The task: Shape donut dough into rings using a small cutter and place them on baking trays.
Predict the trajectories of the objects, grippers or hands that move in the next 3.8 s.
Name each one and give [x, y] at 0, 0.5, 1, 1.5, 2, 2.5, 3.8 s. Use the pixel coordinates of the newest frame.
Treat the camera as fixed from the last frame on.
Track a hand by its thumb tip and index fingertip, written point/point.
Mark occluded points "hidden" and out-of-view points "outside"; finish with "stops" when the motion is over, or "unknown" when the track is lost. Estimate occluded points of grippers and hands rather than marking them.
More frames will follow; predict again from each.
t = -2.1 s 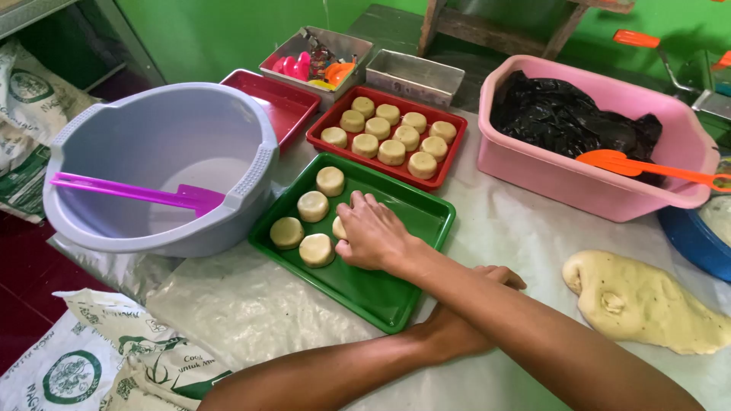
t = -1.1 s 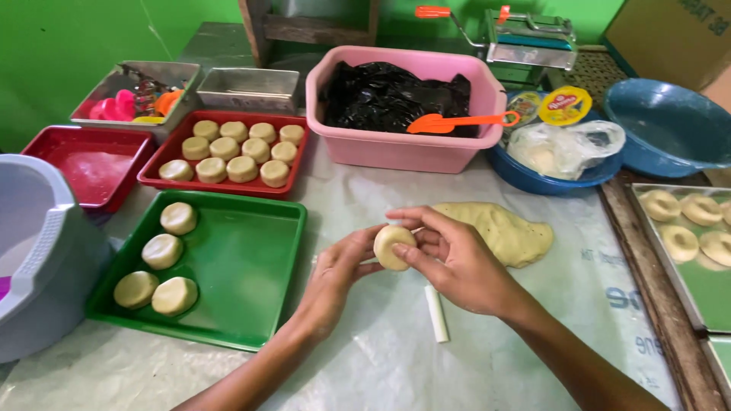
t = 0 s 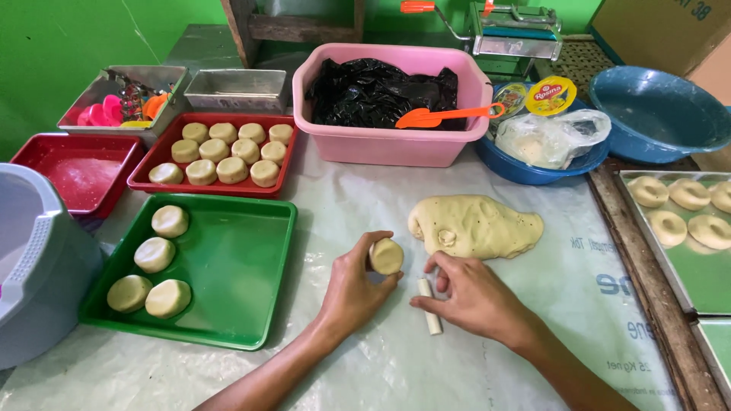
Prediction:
round dough piece: [386, 256] [396, 271] [396, 269] [397, 268] [396, 272] stops
small white tube cutter: [429, 306] [425, 247] [401, 254] [400, 253] [396, 260] stops
left hand: [399, 274]/[389, 234] [408, 295]/[392, 249] [406, 294]/[393, 252] [408, 292]/[394, 250] [408, 295]/[393, 250] [401, 271]/[396, 252] [401, 301]/[390, 233]
right hand: [417, 303]/[429, 273] [430, 252]/[428, 227] [409, 260]/[404, 234] [408, 261]/[401, 237] [404, 267]/[394, 245] [407, 263]/[395, 244] [399, 262]/[397, 248]

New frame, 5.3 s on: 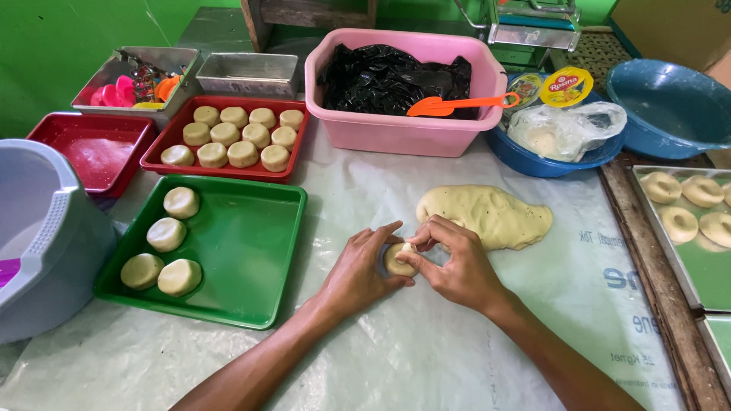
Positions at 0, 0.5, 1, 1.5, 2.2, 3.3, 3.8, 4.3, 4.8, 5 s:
round dough piece: [400, 259] [401, 260] [401, 260] [403, 260] [410, 264] outside outside outside outside outside
small white tube cutter: [405, 250] [407, 250] [407, 251] [450, 287] [435, 294] stops
left hand: [409, 287]/[400, 223] [411, 287]/[400, 222] [410, 287]/[400, 223] [406, 268]/[395, 240] [395, 260]/[390, 252] [704, 294]/[716, 264] outside outside outside outside
right hand: [402, 258]/[414, 247] [403, 259]/[414, 246] [403, 257]/[415, 247] [442, 263]/[441, 265] [413, 270]/[414, 245] outside outside outside outside outside

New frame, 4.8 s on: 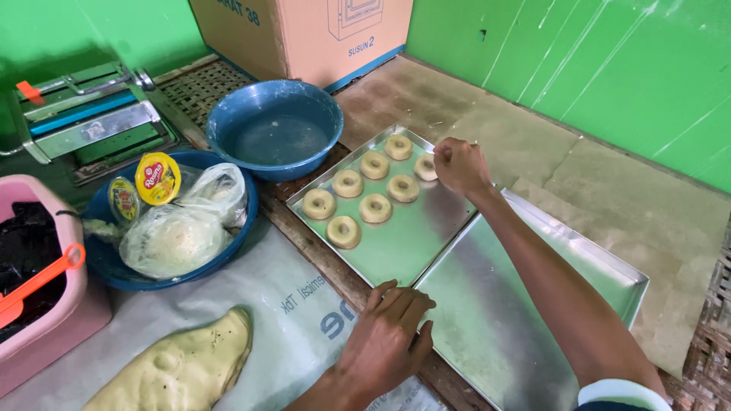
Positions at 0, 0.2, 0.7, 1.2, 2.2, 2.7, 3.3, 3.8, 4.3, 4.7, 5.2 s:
left hand: [426, 326]/[430, 308] [422, 332]/[427, 311] [373, 404]/[368, 385] outside outside unknown
right hand: [439, 155]/[437, 154] [442, 156]/[438, 154] [312, 285]/[307, 278] outside outside outside outside outside outside outside outside

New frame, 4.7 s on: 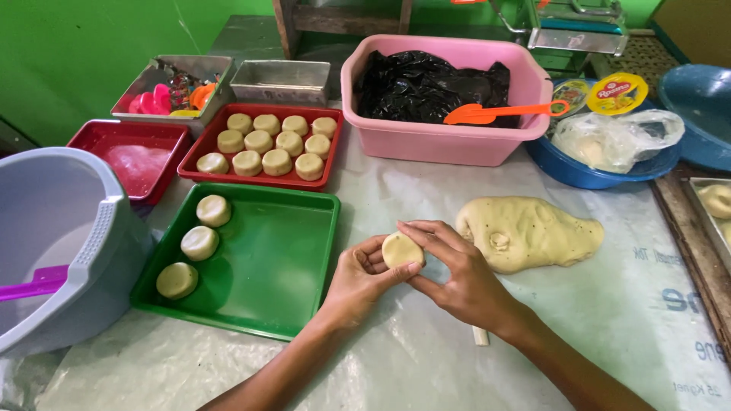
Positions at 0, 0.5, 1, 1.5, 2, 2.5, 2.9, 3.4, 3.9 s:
round dough piece: [402, 251] [403, 263] [397, 258] [399, 267] [403, 237] [409, 256] stops
small white tube cutter: [480, 333] [480, 333] [480, 333] [480, 333] [480, 333] [480, 333] [480, 333] [480, 310] [420, 241]
left hand: [413, 265]/[411, 241] [429, 286]/[427, 257] [420, 274]/[422, 260] [420, 282]/[415, 267] [406, 257]/[398, 237] [413, 282]/[398, 235] [415, 289]/[396, 245] [424, 283]/[411, 235] [415, 283]/[398, 229]
right hand: [405, 281]/[398, 225] [402, 283]/[398, 245] [405, 292]/[390, 228] [404, 275]/[404, 251] [416, 252]/[411, 219] [415, 257]/[413, 247] [427, 259]/[428, 242] [450, 306]/[456, 280] [426, 240]/[422, 221]

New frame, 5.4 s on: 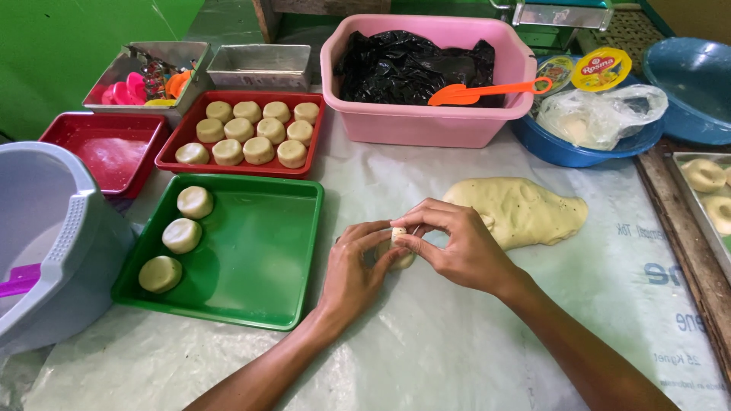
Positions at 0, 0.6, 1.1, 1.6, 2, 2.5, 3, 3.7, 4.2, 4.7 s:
small white tube cutter: [399, 239] [393, 242] [394, 242] [396, 243] [395, 242] [397, 240] [396, 241] [402, 238] [441, 274] [445, 300]
left hand: [399, 252]/[396, 229] [393, 254]/[392, 235] [398, 259]/[394, 229] [400, 276]/[383, 213] [402, 274]/[385, 216] [402, 276]/[384, 216] [407, 277]/[385, 216] [406, 277]/[386, 216] [397, 277]/[370, 235] [382, 260]/[375, 251]
right hand: [398, 241]/[395, 228] [392, 247]/[390, 230] [394, 246]/[393, 232] [395, 247]/[387, 234] [387, 251]/[398, 239] [388, 247]/[402, 235] [386, 249]/[401, 238] [406, 236]/[405, 220] [432, 252]/[434, 247] [418, 246]/[413, 233]

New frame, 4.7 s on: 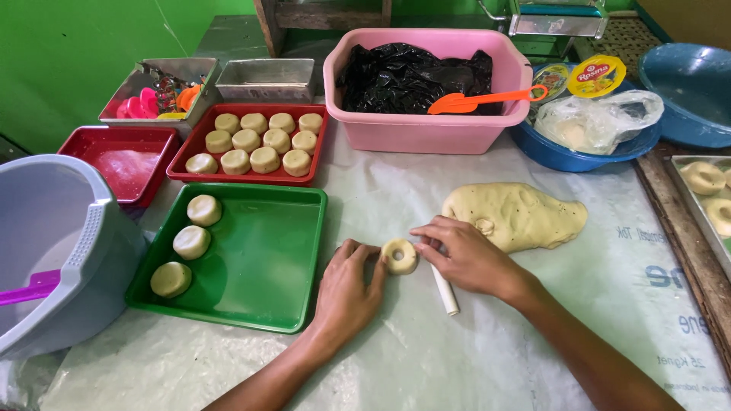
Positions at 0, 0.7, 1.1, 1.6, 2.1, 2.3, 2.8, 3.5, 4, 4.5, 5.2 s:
round dough piece: [399, 256] [400, 260] [403, 257] [508, 213] outside outside outside outside outside hidden hidden
left hand: [383, 261]/[376, 252] [382, 254]/[375, 252] [371, 249]/[368, 247] [456, 249]/[454, 244] [708, 351]/[702, 328] outside outside [658, 353]/[666, 324] [481, 341]/[492, 312] [408, 301]/[404, 272] [410, 308]/[413, 288]
right hand: [418, 247]/[414, 234] [401, 264]/[391, 243] [404, 259]/[395, 242] [507, 212]/[492, 193] outside outside outside outside [534, 291]/[526, 278] [338, 245]/[337, 233] [168, 291]/[166, 266]

